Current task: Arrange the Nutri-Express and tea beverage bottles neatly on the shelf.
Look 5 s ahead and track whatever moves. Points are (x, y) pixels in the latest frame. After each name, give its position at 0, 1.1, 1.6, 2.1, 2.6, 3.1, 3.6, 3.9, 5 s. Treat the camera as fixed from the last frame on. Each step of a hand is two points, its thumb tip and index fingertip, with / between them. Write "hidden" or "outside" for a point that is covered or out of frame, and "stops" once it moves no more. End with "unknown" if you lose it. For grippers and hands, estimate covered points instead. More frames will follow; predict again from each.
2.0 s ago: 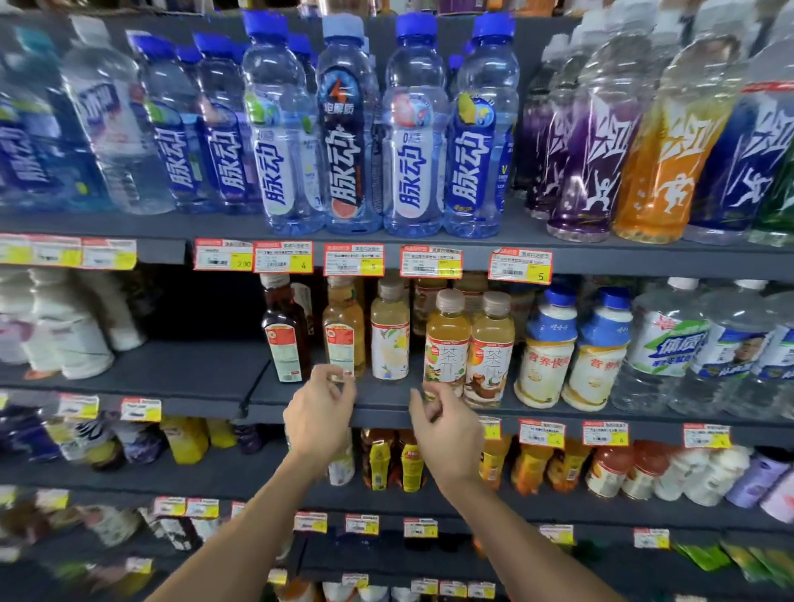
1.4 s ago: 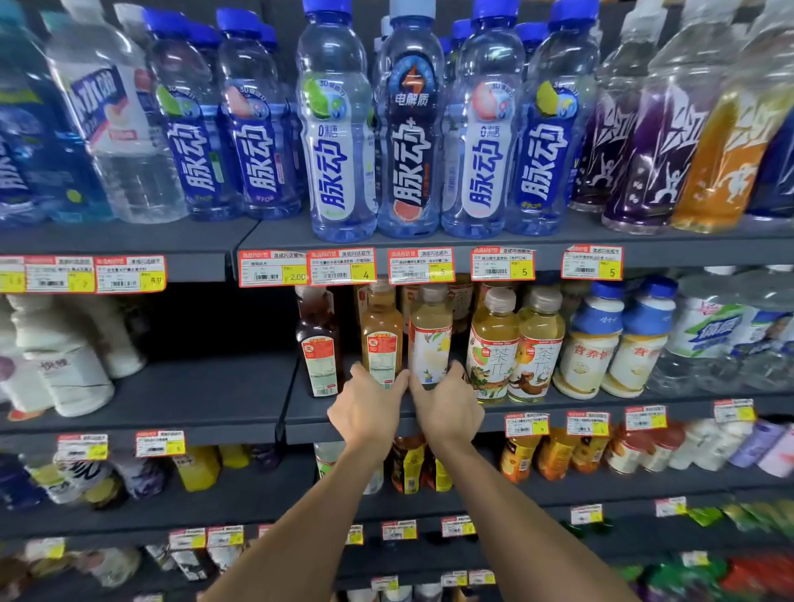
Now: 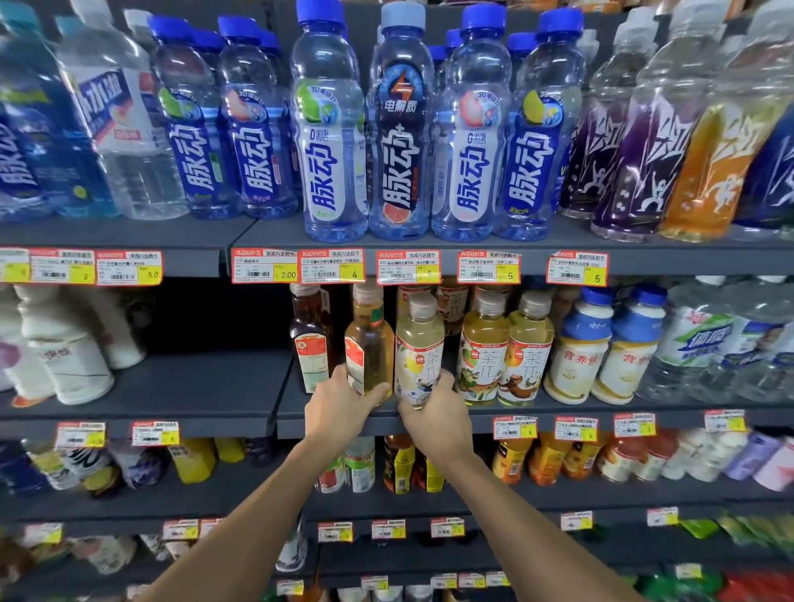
amber tea bottle with green neck band: (368, 341) (376, 342) (379, 344) stops
left hand: (386, 381)/(356, 380) (396, 386)/(371, 375) (390, 389)/(363, 357) (378, 391)/(371, 357) (385, 405)/(373, 365) (387, 406)/(375, 369) (355, 395)/(336, 380) (337, 374)/(280, 364) (352, 375)/(293, 362)
right hand: (401, 397)/(435, 377) (414, 393)/(443, 382) (410, 391)/(440, 384) (409, 394)/(443, 382) (419, 403)/(443, 383) (411, 396)/(439, 389) (411, 402)/(444, 392) (375, 400)/(455, 378) (377, 403)/(451, 381)

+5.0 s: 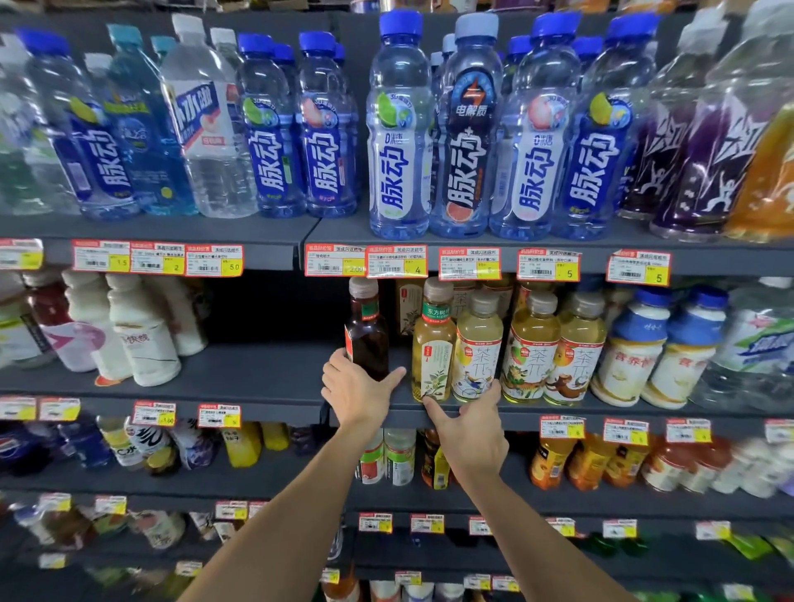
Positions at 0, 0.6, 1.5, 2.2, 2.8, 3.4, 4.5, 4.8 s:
left hand: (401, 369)/(345, 355) (387, 389)/(356, 350) (387, 385)/(362, 351) (386, 385)/(365, 354) (382, 385)/(357, 354) (386, 388)/(362, 357) stops
right hand: (426, 396)/(498, 378) (445, 393)/(506, 379) (437, 396)/(458, 389) (415, 380)/(453, 384) (408, 377)/(450, 381) (454, 381)/(493, 379) (509, 376)/(549, 376) (546, 383)/(571, 382)

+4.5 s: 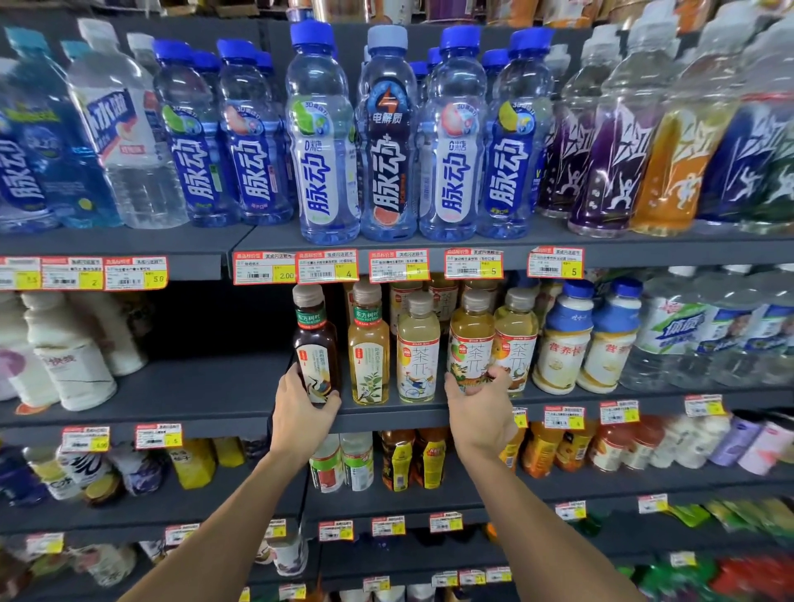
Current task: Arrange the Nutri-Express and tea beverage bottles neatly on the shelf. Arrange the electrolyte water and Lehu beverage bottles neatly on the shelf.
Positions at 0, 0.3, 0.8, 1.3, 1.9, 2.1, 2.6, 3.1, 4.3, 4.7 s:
clear electrolyte water bottle with green label: (326, 467) (326, 467) (326, 467) (322, 455) (324, 440) (324, 442) (325, 445) (326, 450) (325, 462) (325, 464)
clear electrolyte water bottle with green label: (357, 463) (357, 463) (357, 463) (355, 454) (358, 444) (359, 444) (356, 458) (356, 468) stops
left hand: (336, 393)/(308, 366) (336, 393)/(309, 367) (316, 429)/(298, 418) (332, 473)/(308, 443) (341, 468)/(311, 450) (340, 469)/(312, 451) (333, 473)/(313, 453) (338, 485)/(314, 452) (333, 497)/(319, 470) (333, 497)/(320, 472)
right hand: (453, 372)/(491, 370) (487, 377)/(510, 374) (432, 415)/(439, 433) (354, 463)/(375, 427) (344, 471)/(368, 449) (343, 475)/(371, 455) (341, 485)/(369, 467) (337, 507)/(370, 469) (352, 506)/(375, 456) (352, 508)/(375, 457)

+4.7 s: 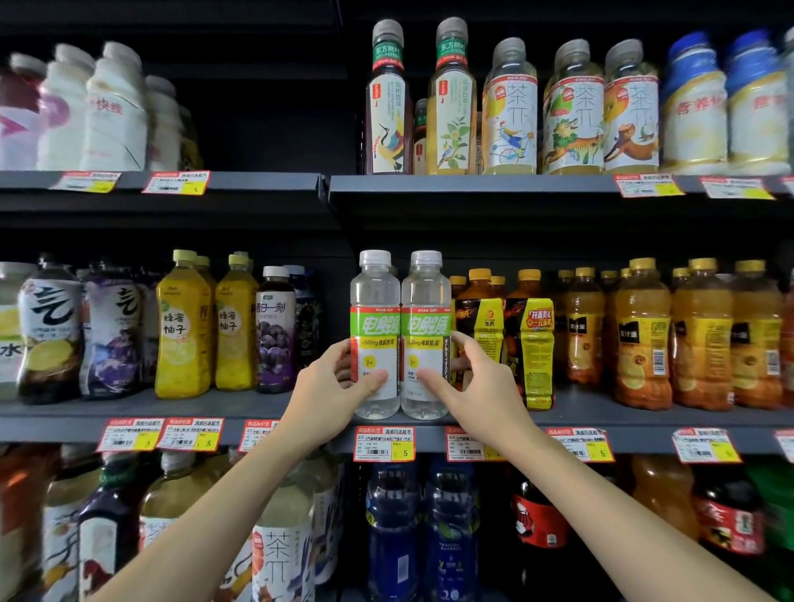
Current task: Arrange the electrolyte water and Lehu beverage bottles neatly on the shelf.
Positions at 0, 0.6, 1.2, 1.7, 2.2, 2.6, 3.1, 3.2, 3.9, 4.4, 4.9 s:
black and yellow Lehu bottle: (480, 329) (480, 329) (480, 329) (499, 338) (507, 338) (511, 339) (499, 339) stops
black and yellow Lehu bottle: (530, 340) (530, 340) (530, 340) (553, 341) (558, 342) (567, 342) (561, 342) (557, 343) (550, 344) stops
left hand: (385, 374)/(367, 342) (395, 373)/(380, 339) (512, 374)/(470, 334) (521, 383)/(475, 345) (542, 374)/(489, 359) (538, 375)/(509, 376) (541, 380)/(480, 377) (538, 378)/(480, 370) (532, 393)/(481, 401) (517, 385)/(484, 380) (524, 379)/(495, 352)
right hand: (420, 368)/(449, 324) (420, 369)/(452, 336) (526, 360)/(555, 334) (540, 372)/(557, 354) (556, 375)/(562, 349) (553, 374)/(568, 372) (557, 375)/(563, 354) (557, 372)/(562, 351) (550, 380)/(558, 354) (550, 381)/(555, 354) (548, 376)/(550, 357)

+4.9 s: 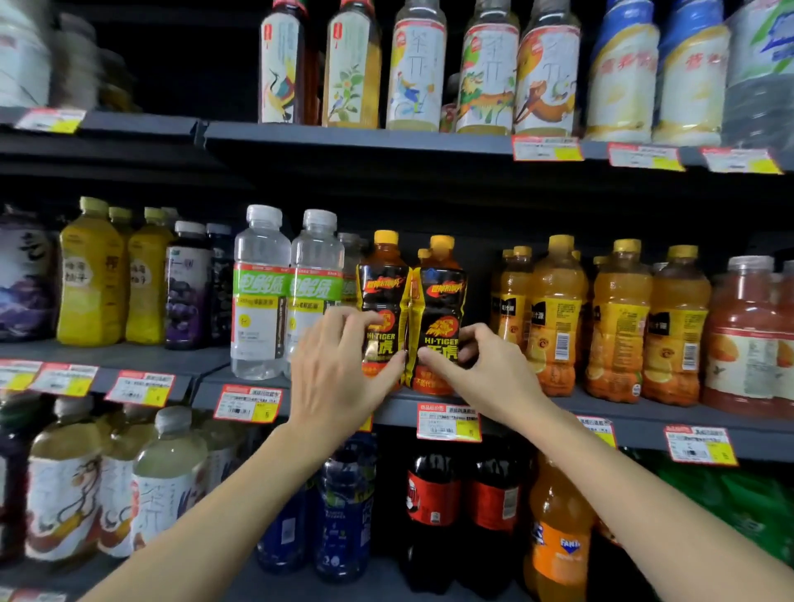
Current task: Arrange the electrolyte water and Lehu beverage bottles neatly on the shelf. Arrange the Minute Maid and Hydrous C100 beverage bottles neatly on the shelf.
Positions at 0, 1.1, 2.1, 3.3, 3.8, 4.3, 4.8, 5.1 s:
left hand: (400, 350)/(374, 320) (417, 346)/(418, 307) (571, 345)/(537, 320) (573, 371)/(535, 331) (575, 373)/(539, 341) (585, 374)/(543, 338) stops
right hand: (422, 349)/(451, 333) (443, 343)/(446, 332) (611, 352)/(647, 324) (616, 380)/(619, 338) (613, 370)/(612, 339) (622, 371)/(615, 341) (623, 375)/(616, 348) (624, 376)/(617, 348)

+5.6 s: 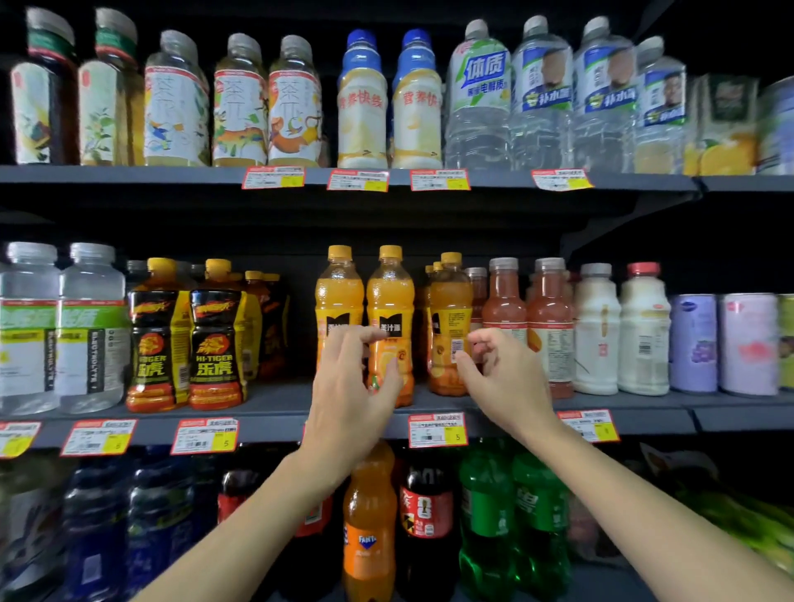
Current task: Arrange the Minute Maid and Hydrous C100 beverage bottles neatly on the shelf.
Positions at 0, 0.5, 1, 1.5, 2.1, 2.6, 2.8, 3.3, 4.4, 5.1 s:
left hand: (394, 361)/(383, 334) (469, 356)/(438, 345) (482, 360)/(443, 357) (474, 362)/(441, 347) (404, 373)/(381, 343) (405, 372)/(384, 344) (451, 374)/(445, 353) (524, 365)/(471, 332) (538, 373)/(503, 367) (537, 373)/(498, 366)
right hand: (459, 351)/(467, 339) (482, 358)/(530, 332) (497, 349)/(531, 332) (476, 348)/(482, 343) (447, 362)/(460, 333) (444, 364)/(456, 337) (502, 350)/(515, 343) (540, 352)/(569, 352) (556, 365)/(564, 347) (548, 373)/(563, 346)

